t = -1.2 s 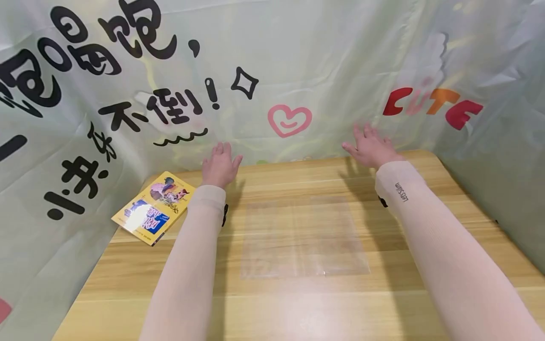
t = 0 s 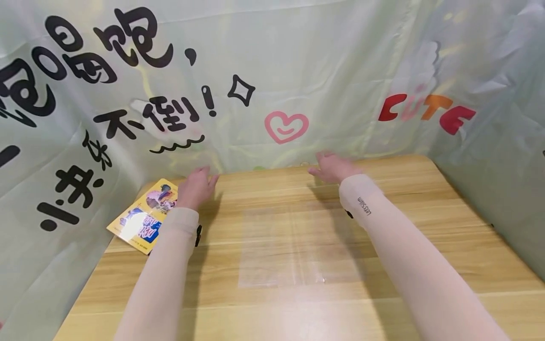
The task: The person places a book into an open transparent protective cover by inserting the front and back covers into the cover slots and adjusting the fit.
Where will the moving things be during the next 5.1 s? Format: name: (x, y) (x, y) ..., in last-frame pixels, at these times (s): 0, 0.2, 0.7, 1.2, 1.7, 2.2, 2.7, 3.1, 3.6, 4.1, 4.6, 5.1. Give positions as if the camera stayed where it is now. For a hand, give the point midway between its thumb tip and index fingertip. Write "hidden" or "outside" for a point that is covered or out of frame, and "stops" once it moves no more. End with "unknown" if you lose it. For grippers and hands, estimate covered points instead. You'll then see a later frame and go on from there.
yellow paperback book: (151, 215) (151, 215) (151, 215) (151, 215) (151, 215) (151, 215) (157, 214) (157, 215) (159, 216) (159, 217) (163, 221) (163, 225)
left hand: (216, 170) (215, 175) (204, 183) (189, 193) (172, 200) (156, 211) (147, 220) (146, 227) (144, 233) (144, 235) (148, 236) (151, 235)
right hand: (318, 162) (309, 168) (279, 179) (260, 186) (240, 189) (217, 199) (195, 217) (184, 230) (177, 231) (178, 232) (182, 238) (175, 247)

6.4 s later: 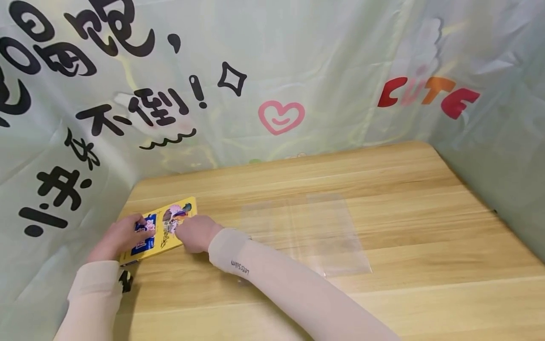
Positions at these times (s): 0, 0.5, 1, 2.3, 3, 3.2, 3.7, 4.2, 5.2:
yellow paperback book: (159, 230) (161, 231) (161, 235) (161, 244) (159, 245) (160, 245) (156, 248) (155, 250) (153, 256)
left hand: (152, 231) (154, 229) (155, 229) (167, 233) (145, 242) (142, 243) (132, 254) (128, 255) (126, 256)
right hand: (188, 244) (184, 249) (177, 260) (168, 278) (193, 249) (193, 249) (190, 257) (185, 264) (179, 278)

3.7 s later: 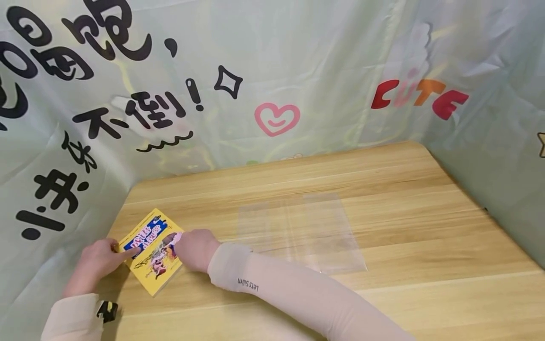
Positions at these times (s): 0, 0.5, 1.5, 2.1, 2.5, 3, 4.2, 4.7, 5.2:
yellow paperback book: (153, 250) (152, 252) (150, 258) (149, 258) (149, 256) (146, 253) (146, 229) (153, 227) (165, 226)
left hand: (130, 256) (125, 257) (124, 258) (114, 247) (112, 237) (111, 236) (105, 208) (109, 203) (124, 200)
right hand: (188, 258) (182, 265) (177, 279) (180, 279) (183, 280) (186, 283) (190, 240) (194, 231) (210, 233)

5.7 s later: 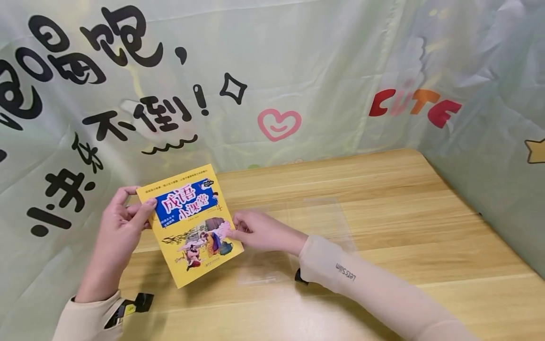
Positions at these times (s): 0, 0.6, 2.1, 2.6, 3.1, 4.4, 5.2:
yellow paperback book: (192, 224) (226, 221) (291, 227) (307, 227) (318, 231) (325, 230) (324, 235)
left hand: (155, 196) (192, 193) (258, 200) (276, 202) (288, 203) (297, 206) (297, 214)
right hand: (235, 238) (265, 237) (329, 247) (343, 249) (351, 252) (359, 249) (357, 253)

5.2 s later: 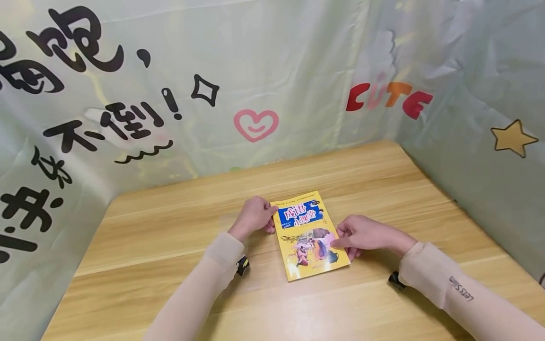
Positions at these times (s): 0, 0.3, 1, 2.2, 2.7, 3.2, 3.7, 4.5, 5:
left hand: (280, 215) (280, 216) (280, 217) (281, 212) (282, 213) (279, 215) (264, 219) (255, 226) (252, 227)
right hand: (341, 250) (340, 250) (343, 249) (340, 240) (337, 232) (336, 228) (335, 226) (333, 225) (332, 219)

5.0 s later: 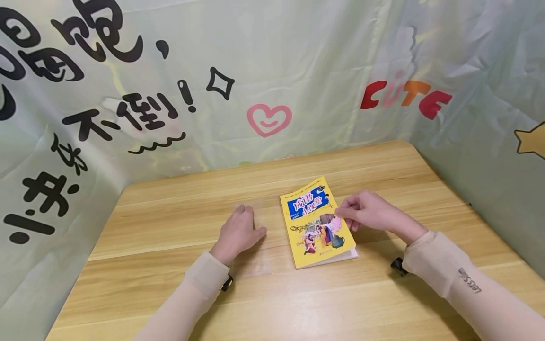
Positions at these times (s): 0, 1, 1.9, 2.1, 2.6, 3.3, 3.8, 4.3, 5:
transparent plastic book cover: (291, 230) (290, 230) (288, 231) (288, 231) (285, 232) (281, 232) stops
right hand: (342, 217) (327, 202) (302, 196) (297, 197) (286, 209) (285, 220) (284, 222) (279, 226) unknown

